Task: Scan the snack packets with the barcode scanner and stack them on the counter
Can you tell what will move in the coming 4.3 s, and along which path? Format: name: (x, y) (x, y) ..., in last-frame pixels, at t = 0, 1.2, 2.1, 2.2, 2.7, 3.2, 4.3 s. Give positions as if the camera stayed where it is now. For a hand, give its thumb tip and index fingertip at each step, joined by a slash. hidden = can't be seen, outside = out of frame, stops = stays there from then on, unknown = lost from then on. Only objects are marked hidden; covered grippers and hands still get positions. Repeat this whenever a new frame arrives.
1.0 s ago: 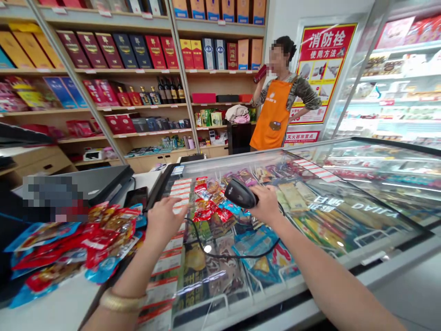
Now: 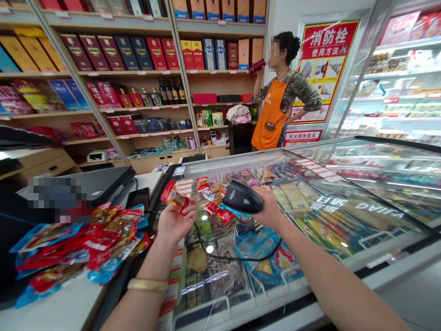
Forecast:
black handheld barcode scanner: (243, 198) (240, 206) (249, 188) (247, 188) (246, 189) (228, 218) (238, 205)
red snack packet: (176, 197) (140, 204) hidden hidden hidden hidden hidden
red snack packet: hidden hidden (214, 204) (217, 202) (187, 193) (174, 217) hidden
left hand: (186, 201)/(184, 198) (132, 203)/(133, 200) (214, 209)/(212, 199) (216, 211)/(217, 202) (180, 203)/(177, 199) (185, 213)/(181, 213) unknown
right hand: (241, 209)/(243, 202) (239, 214)/(240, 208) (250, 197)/(252, 194) (249, 198)/(251, 194) (246, 199)/(248, 194) (228, 230)/(229, 221) (234, 217)/(238, 212)

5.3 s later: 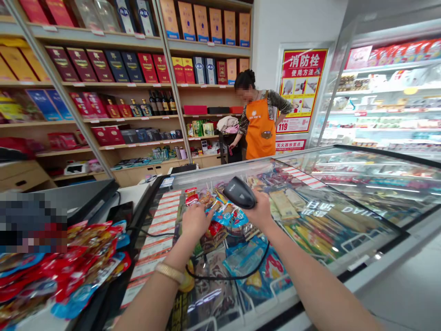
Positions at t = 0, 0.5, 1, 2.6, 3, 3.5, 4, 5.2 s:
black handheld barcode scanner: (240, 193) (238, 194) (226, 211) (227, 217) (231, 210) (237, 195) (237, 194) (222, 213)
blue snack packet: (215, 207) (206, 204) (157, 211) hidden (9, 248) hidden hidden hidden
blue snack packet: hidden hidden hidden hidden hidden (224, 220) (222, 211) (176, 216)
left hand: (213, 212)/(209, 212) (204, 212)/(199, 205) (163, 226)/(165, 214) unknown
right hand: (239, 203)/(244, 203) (240, 204)/(241, 201) (226, 222)/(229, 216) (231, 224)/(228, 217) (236, 219)/(234, 213) (241, 205)/(242, 199) (241, 204)/(243, 197) (222, 227)/(223, 220)

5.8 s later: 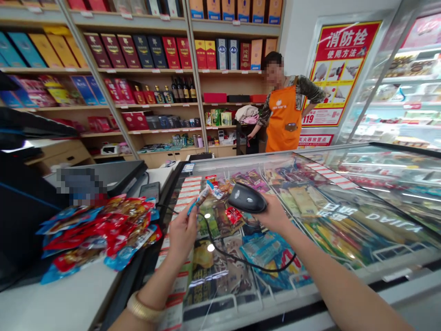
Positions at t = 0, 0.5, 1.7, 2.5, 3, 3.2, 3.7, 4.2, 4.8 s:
black handheld barcode scanner: (247, 199) (257, 190) (259, 182) (235, 212) (235, 213) (243, 209) (256, 198) (270, 178) (267, 178)
blue snack packet: (200, 199) (103, 205) hidden hidden hidden hidden hidden hidden hidden
red snack packet: (233, 214) (233, 214) (211, 201) (191, 204) (191, 205) (178, 195) hidden hidden hidden
left hand: (194, 208)/(196, 201) (108, 209)/(113, 208) (212, 201)/(206, 210) (190, 203)/(186, 210) (191, 205)/(189, 209) (174, 200)/(174, 199) (72, 216)/(74, 218) (171, 191)/(167, 174) (249, 206)/(257, 201)
right hand: (244, 212)/(246, 205) (254, 202)/(256, 199) (258, 194)/(262, 191) (243, 222)/(241, 212) (244, 221)/(241, 212) (247, 216)/(245, 207) (259, 205)/(257, 201) (272, 189)/(273, 185) (270, 189)/(271, 184)

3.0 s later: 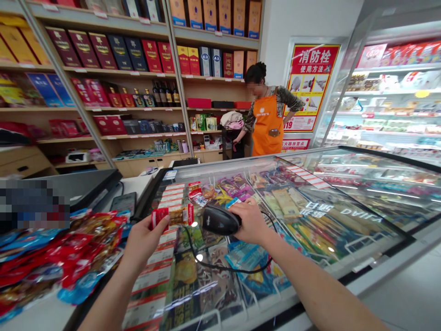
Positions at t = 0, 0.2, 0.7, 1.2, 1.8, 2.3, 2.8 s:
black handheld barcode scanner: (220, 221) (228, 216) (241, 204) (255, 183) (251, 183) (248, 187) (228, 214)
red snack packet: (173, 216) (156, 206) hidden hidden hidden hidden hidden
blue snack packet: (234, 204) (234, 204) (234, 204) (234, 204) (242, 210) (207, 207) (176, 217)
left hand: (172, 216)/(171, 221) (152, 213)/(153, 211) (18, 242)/(22, 243) (149, 203)/(145, 184) (235, 212)/(243, 207) (207, 211)/(203, 214) (181, 216)/(180, 220)
right hand: (229, 229)/(226, 219) (232, 223)/(230, 214) (244, 211)/(242, 206) (257, 193)/(258, 189) (255, 194)/(256, 189) (252, 197)/(253, 192) (233, 223)/(231, 213)

